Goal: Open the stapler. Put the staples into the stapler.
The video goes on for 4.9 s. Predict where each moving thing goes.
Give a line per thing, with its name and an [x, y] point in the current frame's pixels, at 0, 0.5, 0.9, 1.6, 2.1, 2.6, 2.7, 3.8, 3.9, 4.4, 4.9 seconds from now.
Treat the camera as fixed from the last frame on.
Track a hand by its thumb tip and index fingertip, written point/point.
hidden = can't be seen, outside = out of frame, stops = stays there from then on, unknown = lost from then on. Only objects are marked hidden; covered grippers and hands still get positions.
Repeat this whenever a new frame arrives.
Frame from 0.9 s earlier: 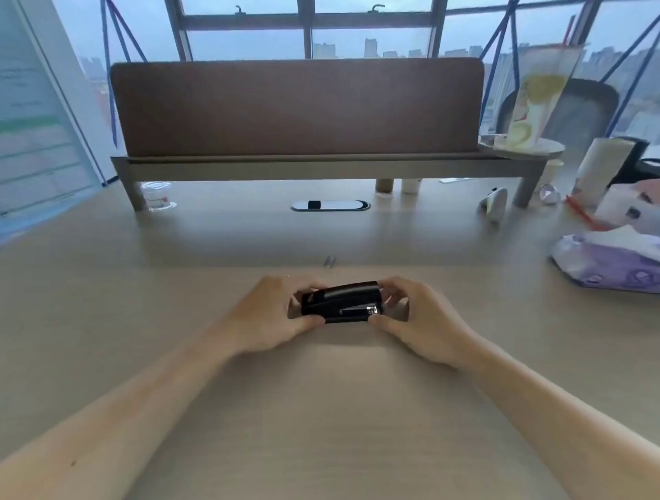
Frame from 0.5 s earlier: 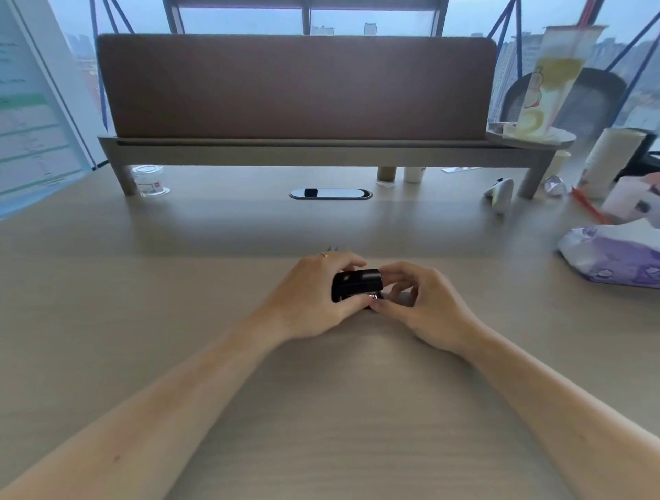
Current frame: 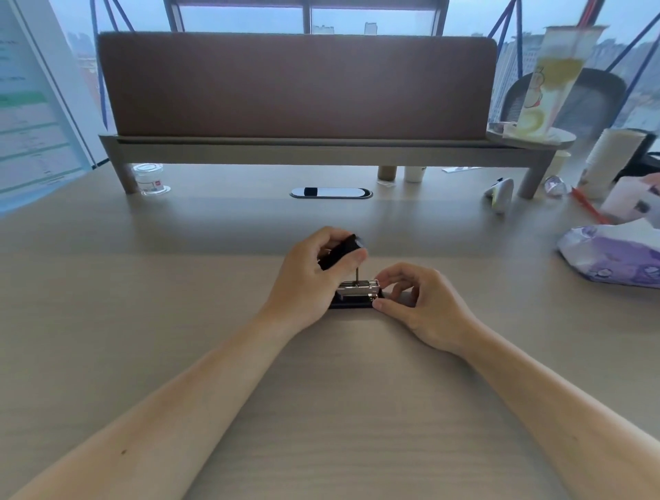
black stapler: [349, 289] [327, 294] [326, 294] [327, 293] [336, 291] [336, 291] [336, 291] [344, 294] [345, 294] stops
strip of silver staples: [332, 250] [332, 250] [332, 250] [332, 250] [337, 247] [344, 244] [349, 247] [359, 271] [359, 272] [363, 278] [362, 282]
left hand: [363, 253]/[362, 247] [253, 243]/[270, 221] [277, 276]/[292, 262] [297, 287]/[296, 270] [333, 251]/[330, 241] [339, 252]/[339, 240] [347, 249]/[346, 241] [352, 274]/[356, 272] [352, 276]/[357, 274] [359, 282]/[364, 277] [351, 282]/[360, 279]
right hand: [375, 304]/[378, 288] [373, 303]/[375, 292] [373, 302]/[371, 289] [374, 301]/[373, 288] [395, 274]/[383, 280] [382, 240]/[372, 251] [367, 232]/[357, 245] [374, 298]/[381, 284] [374, 296]/[376, 285] [376, 289]/[374, 285] [378, 290]/[375, 286]

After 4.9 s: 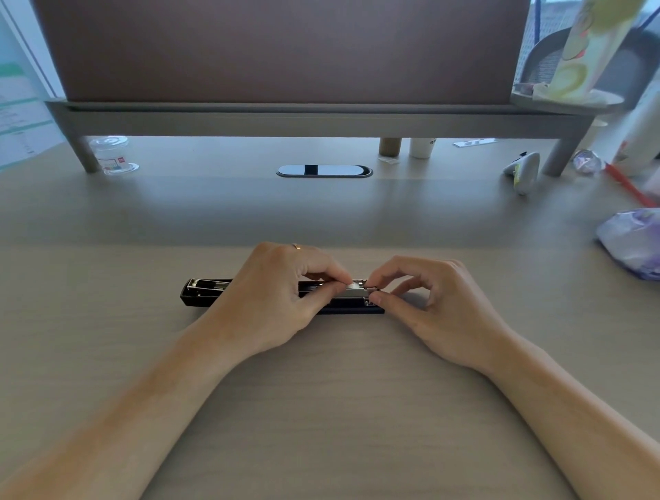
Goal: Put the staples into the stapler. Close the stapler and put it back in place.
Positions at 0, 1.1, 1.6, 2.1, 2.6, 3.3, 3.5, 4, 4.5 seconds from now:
black stapler: [338, 302] [315, 295] [318, 294] [335, 288] [349, 299] [357, 296] [344, 290] [319, 218] [320, 182]
left hand: [341, 285]/[352, 281] [259, 311]/[271, 291] [272, 281]/[298, 243] [346, 296]/[354, 254] [384, 234]/[340, 283] [385, 229]/[353, 276] [356, 270]/[330, 256] [304, 237]/[287, 223] [308, 194]/[296, 181]
right hand: [375, 293]/[372, 289] [372, 300]/[370, 273] [369, 302]/[370, 280] [372, 301]/[371, 278] [368, 308]/[369, 258] [366, 311]/[372, 253] [366, 313]/[380, 250] [367, 332]/[379, 252] [365, 326]/[378, 248]

